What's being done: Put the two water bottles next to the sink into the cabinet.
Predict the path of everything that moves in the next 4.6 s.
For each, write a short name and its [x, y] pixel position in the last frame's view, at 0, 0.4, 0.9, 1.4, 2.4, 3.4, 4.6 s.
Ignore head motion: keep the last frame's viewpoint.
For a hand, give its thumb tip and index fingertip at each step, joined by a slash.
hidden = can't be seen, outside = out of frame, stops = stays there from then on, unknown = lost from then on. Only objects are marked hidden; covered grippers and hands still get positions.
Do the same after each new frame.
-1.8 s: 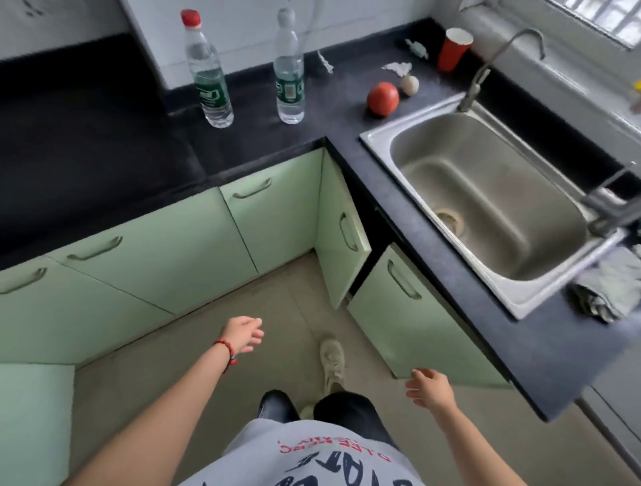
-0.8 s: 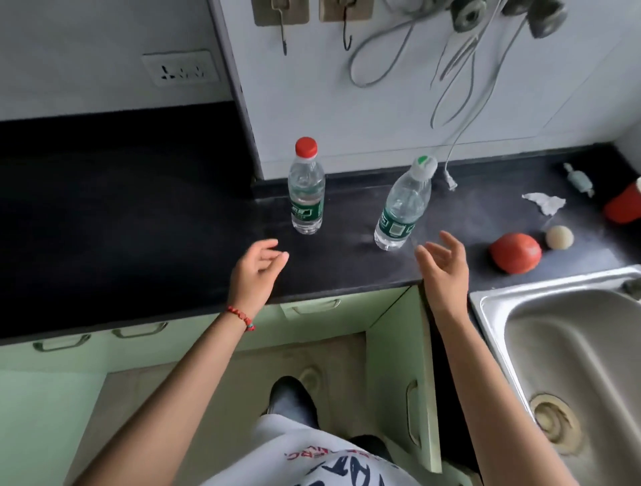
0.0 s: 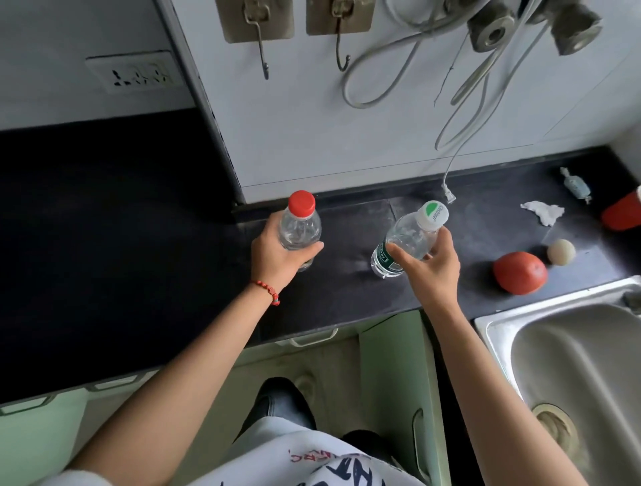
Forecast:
water bottle with red cap: [299, 230] [271, 327] outside outside hidden hidden outside
water bottle with white and green cap: [409, 240] [412, 308] [375, 457] outside outside outside outside
left hand: [321, 245]/[295, 215] [304, 346]/[271, 315] outside outside unknown
right hand: [388, 244]/[419, 223] [397, 325]/[417, 296] outside/[375, 475] outside outside unknown

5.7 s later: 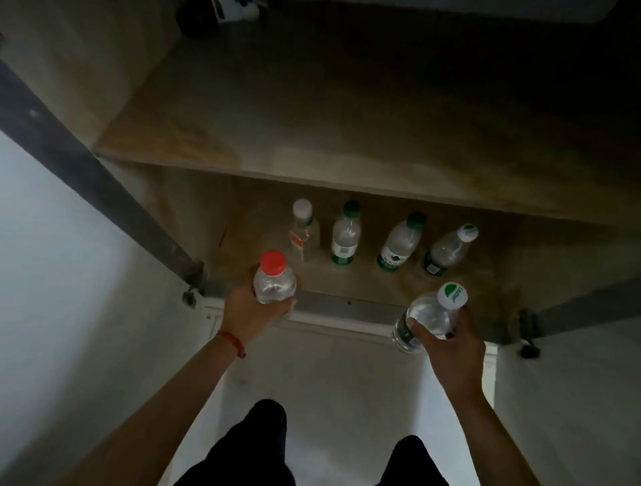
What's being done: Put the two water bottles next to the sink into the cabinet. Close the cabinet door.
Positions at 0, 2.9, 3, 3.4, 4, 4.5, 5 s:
water bottle with red cap: [274, 283] [270, 227] stops
water bottle with white and green cap: [429, 318] [484, 257] stops

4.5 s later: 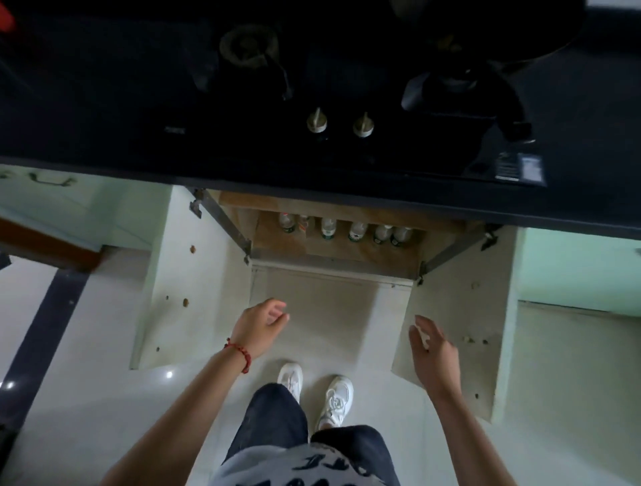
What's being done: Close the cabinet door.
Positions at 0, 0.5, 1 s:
left hand: [287, 312]/[285, 303] [188, 283]/[171, 255] [159, 320]/[148, 301]
right hand: [414, 327]/[416, 314] [485, 347]/[510, 330] [479, 357]/[503, 347]

